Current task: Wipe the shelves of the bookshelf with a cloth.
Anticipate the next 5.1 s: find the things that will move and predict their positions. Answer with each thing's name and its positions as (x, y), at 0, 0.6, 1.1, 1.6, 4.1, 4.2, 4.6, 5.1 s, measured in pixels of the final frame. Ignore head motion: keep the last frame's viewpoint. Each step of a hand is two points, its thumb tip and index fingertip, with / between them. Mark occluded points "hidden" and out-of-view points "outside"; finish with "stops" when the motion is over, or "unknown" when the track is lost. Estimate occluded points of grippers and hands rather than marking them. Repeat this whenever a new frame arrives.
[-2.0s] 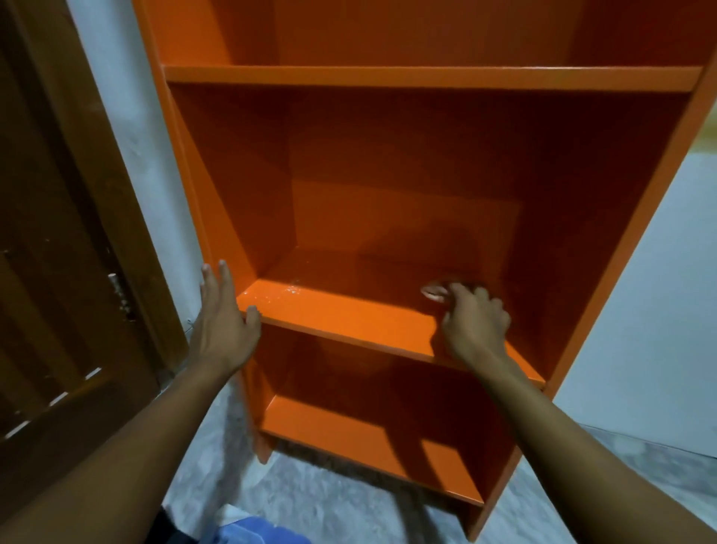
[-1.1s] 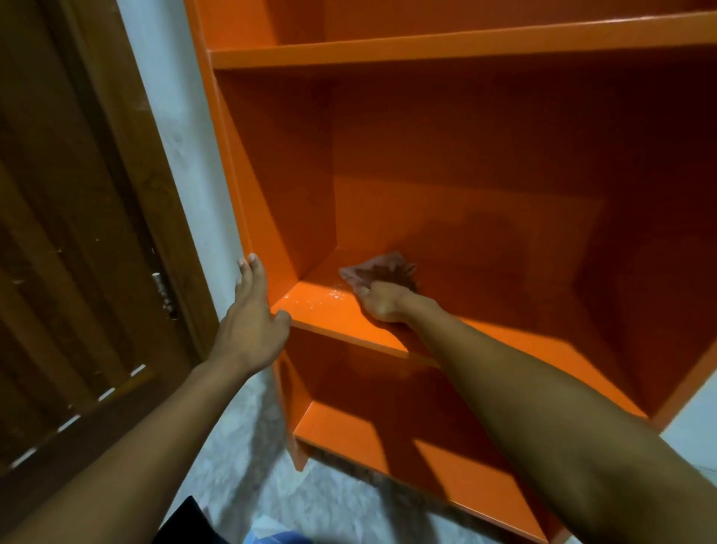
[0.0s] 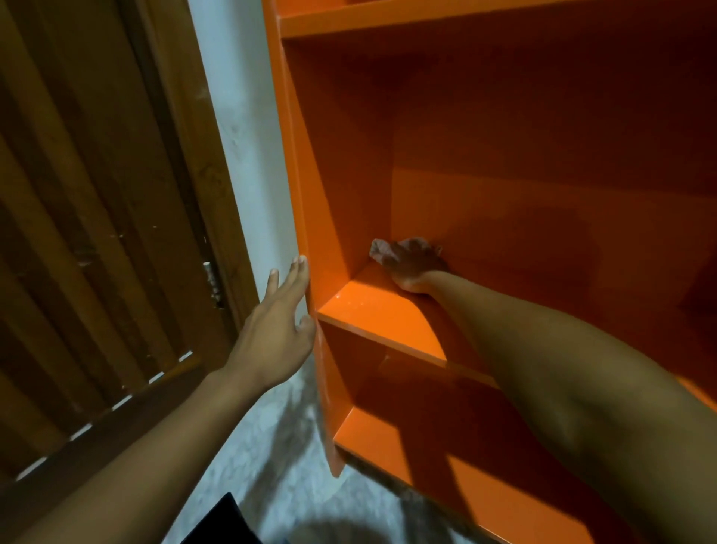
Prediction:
white cloth with red stripes: (394, 254) (336, 299) (337, 313) (407, 342) (513, 495) (555, 449) (482, 469) (440, 421)
left hand: (312, 306)/(301, 249) (310, 311)/(305, 250) (306, 309)/(303, 250) (333, 335)/(312, 274) unknown
right hand: (383, 253)/(388, 249) (327, 318)/(328, 293) (344, 357)/(327, 336) (437, 392)/(403, 357) (543, 477)/(529, 488) (559, 476)/(558, 486) (451, 485)/(451, 459) (433, 426)/(429, 409)

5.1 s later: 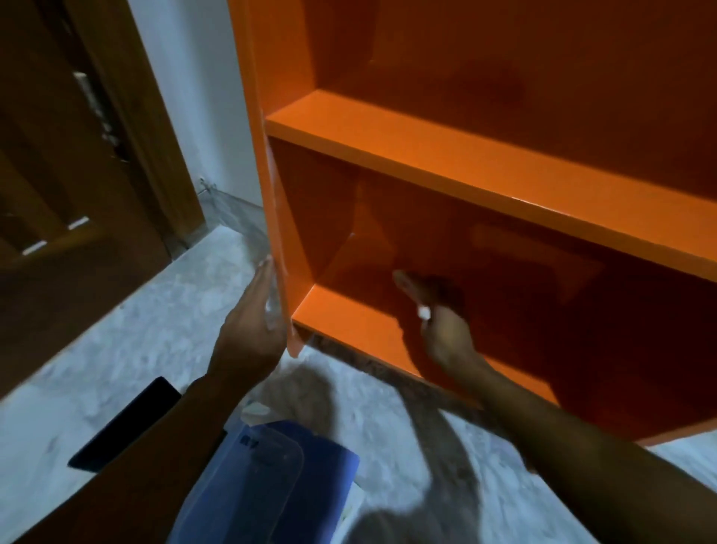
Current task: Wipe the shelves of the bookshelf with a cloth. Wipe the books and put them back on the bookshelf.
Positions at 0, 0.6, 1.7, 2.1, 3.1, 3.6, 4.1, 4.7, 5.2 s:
white cloth with red stripes: (419, 294) (316, 364) (346, 280) (280, 354) (489, 423) (436, 441) (326, 478) (332, 486) (378, 479)
left hand: (300, 304)/(271, 252) (281, 291)/(273, 227) (293, 282)/(275, 231) (276, 293)/(274, 230) (304, 321)/(300, 282) (225, 498)/(203, 477) outside outside outside/(217, 495)
right hand: (413, 298)/(405, 283) (309, 356)/(302, 348) (318, 295)/(327, 280) (290, 358)/(273, 343) (527, 459)/(524, 454) unknown

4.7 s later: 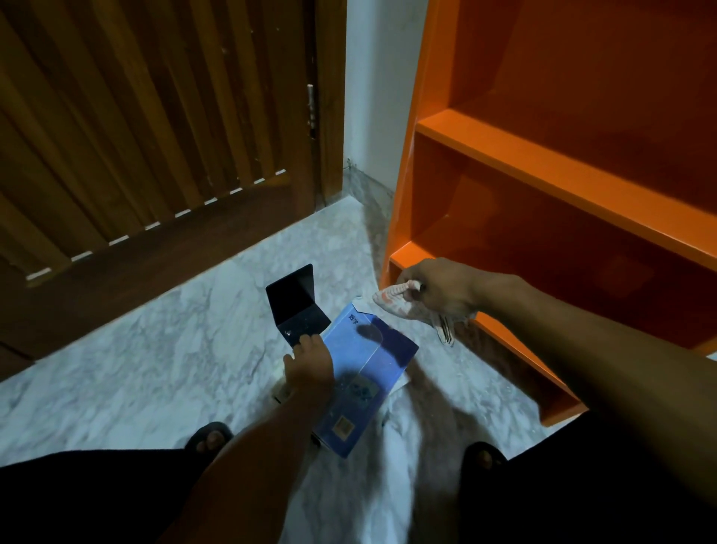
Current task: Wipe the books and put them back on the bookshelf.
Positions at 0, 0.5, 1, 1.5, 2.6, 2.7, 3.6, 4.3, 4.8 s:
white cloth with red stripes: (406, 302) (429, 299) (453, 251) (484, 202) (488, 152) (442, 169) (477, 178) (345, 238) (377, 353)
blue math textbook: (358, 376) (353, 370) (348, 238) (369, 233) (391, 247) (377, 226) (353, 256) (318, 211) (286, 216)
left hand: (324, 388)/(323, 374) (330, 342)/(335, 323) (310, 195)/(324, 197) (329, 196)/(327, 164) (349, 170)/(368, 164) (324, 158)/(343, 151) (311, 182)/(334, 189) (278, 184)/(295, 181) (235, 183)/(246, 170)
right hand: (407, 290)/(398, 291) (425, 285)/(421, 292) (471, 230)/(452, 238) (452, 196)/(432, 187) (466, 168)/(458, 134) (429, 187)/(401, 167) (480, 141)/(463, 146) (352, 265)/(320, 248) (376, 299)/(386, 316)

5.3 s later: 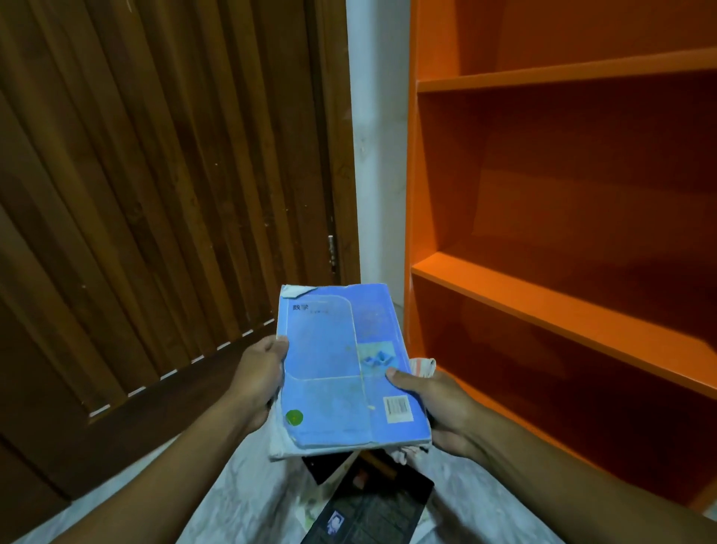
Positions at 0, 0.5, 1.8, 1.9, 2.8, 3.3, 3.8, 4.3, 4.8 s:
white cloth with red stripes: (421, 370) (375, 393) (355, 375) (352, 399) (368, 347) (319, 446) (397, 432) (431, 368) (494, 283)
blue math textbook: (345, 368) (349, 385) (307, 360) (296, 357) (366, 399) (290, 363) (337, 368) (368, 307) (431, 226)
left hand: (287, 341)/(304, 342) (356, 342)/(344, 336) (268, 316)/(286, 310) (259, 319)/(278, 314) (346, 347)/(362, 331) (259, 320)/(269, 305) (304, 328)/(323, 312) (312, 340)/(324, 324) (377, 220)/(376, 222)
right hand: (389, 374)/(377, 375) (361, 394)/(356, 380) (361, 380)/(339, 363) (362, 407)/(339, 399) (376, 375)/(356, 329) (346, 437)/(319, 440) (372, 380)/(375, 365) (417, 301)/(414, 282) (497, 224)/(505, 217)

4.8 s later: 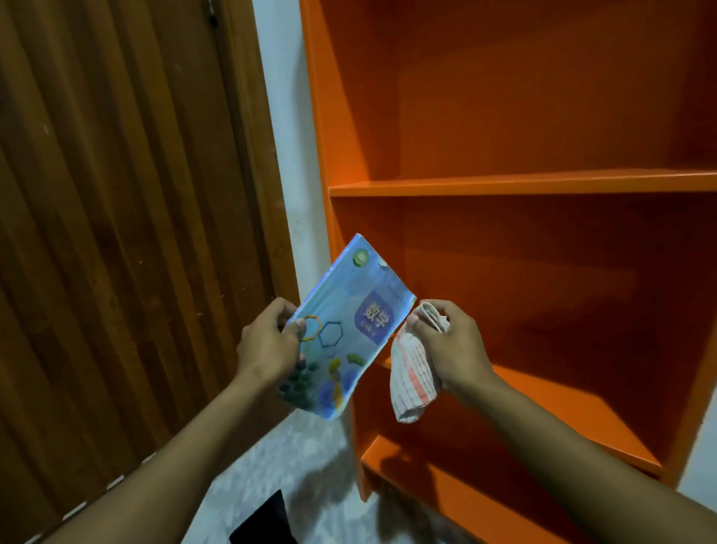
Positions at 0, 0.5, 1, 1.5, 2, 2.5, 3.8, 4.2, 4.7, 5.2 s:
white cloth with red stripes: (412, 370) (445, 359) (445, 380) (434, 385) (476, 379) (467, 381) (332, 497) (352, 481) (347, 485) (372, 485)
blue math textbook: (344, 328) (378, 288) (387, 294) (402, 280) (392, 261) (384, 266) (394, 265) stops
left hand: (299, 318)/(298, 320) (355, 313)/(353, 313) (370, 335)/(366, 321) (378, 314)/(376, 308) (375, 307)/(376, 298) (372, 302)/(367, 295) outside outside outside (271, 541)/outside
right hand: (407, 314)/(413, 306) (448, 306)/(449, 298) (445, 327)/(444, 323) (432, 330)/(432, 340) (475, 327)/(472, 336) (467, 329)/(464, 339) (344, 489)/(331, 487) (346, 434)/(331, 461) (357, 464)/(352, 466) (370, 443)/(369, 458)

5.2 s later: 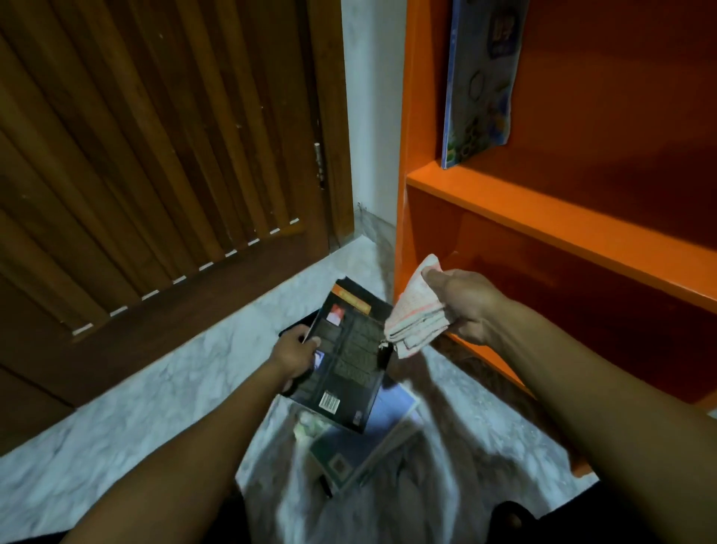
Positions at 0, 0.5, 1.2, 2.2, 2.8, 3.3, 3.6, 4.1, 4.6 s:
white cloth with red stripes: (419, 311) (400, 291) (426, 279) (340, 334) (429, 204) (305, 306) (350, 379) (373, 355) (360, 289)
black Cyber Law book: (343, 354) (332, 268) (342, 270) (286, 240) (366, 299) (290, 220) (275, 230) (326, 267) (317, 248)
left hand: (315, 341)/(316, 349) (286, 257)/(299, 246) (300, 241)/(310, 234) (233, 221)/(253, 218) (332, 253)/(351, 249) (247, 220)/(264, 216) (229, 224)/(246, 219) (280, 243)/(299, 247) (342, 243)/(305, 211)
right hand: (423, 273)/(419, 287) (396, 264)/(378, 267) (426, 243)/(404, 248) (350, 346)/(340, 353) (401, 204)/(385, 203) (315, 326)/(294, 323) (359, 324)/(357, 349) (365, 282)/(358, 277) (350, 302)/(346, 271)

